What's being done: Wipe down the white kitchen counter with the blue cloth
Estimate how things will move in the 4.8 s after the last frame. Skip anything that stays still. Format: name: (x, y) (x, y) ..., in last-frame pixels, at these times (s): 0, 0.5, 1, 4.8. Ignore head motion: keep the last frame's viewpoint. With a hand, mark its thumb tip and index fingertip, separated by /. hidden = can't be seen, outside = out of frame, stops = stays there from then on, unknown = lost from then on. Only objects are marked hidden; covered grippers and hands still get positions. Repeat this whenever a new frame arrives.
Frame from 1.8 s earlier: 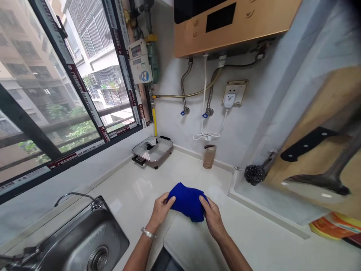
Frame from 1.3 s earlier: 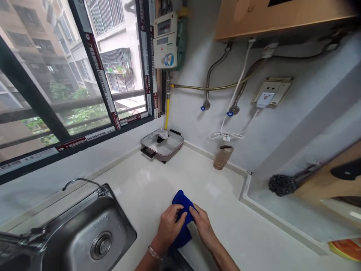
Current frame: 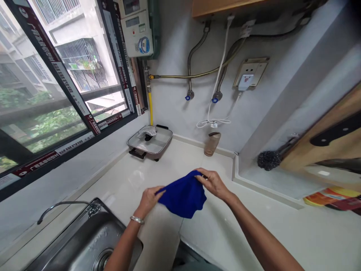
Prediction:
blue cloth: (183, 195) (181, 203) (184, 200) (173, 160)
left hand: (165, 192)/(168, 190) (156, 219)/(162, 218) (165, 190)/(167, 184) (177, 156)/(170, 152)
right hand: (195, 177)/(189, 175) (201, 231)/(194, 227) (207, 200)/(205, 194) unknown

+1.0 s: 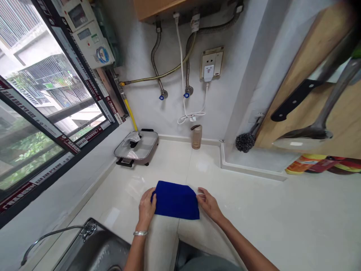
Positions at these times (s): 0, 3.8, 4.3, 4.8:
blue cloth: (176, 200) (163, 162) (162, 157) (174, 163)
left hand: (155, 195)/(157, 189) (166, 157)/(159, 154) (161, 151)/(154, 151) (180, 161)/(175, 154)

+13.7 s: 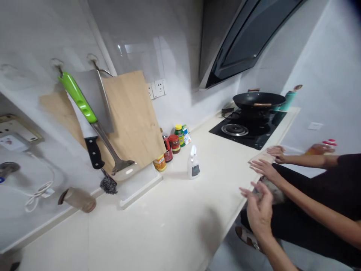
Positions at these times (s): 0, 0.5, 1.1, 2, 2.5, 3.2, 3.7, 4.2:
blue cloth: hidden outside (113, 249) (109, 237) (110, 211) (116, 257) (169, 249) (188, 203)

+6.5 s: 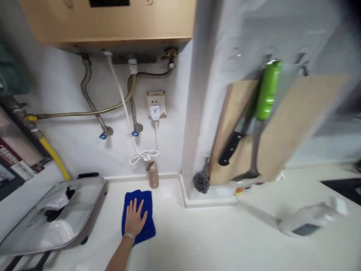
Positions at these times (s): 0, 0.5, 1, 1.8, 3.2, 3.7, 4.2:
blue cloth: (138, 216) (156, 234) hidden hidden (134, 226) (133, 197) (140, 237)
left hand: (145, 212)/(143, 201) (159, 247)/(158, 230) unknown

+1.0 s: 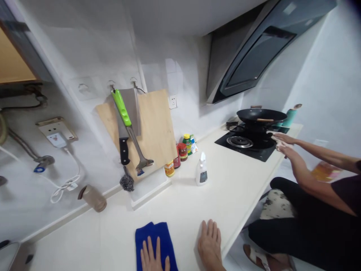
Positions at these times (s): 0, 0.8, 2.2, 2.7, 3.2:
blue cloth: hidden hidden outside (76, 240) outside

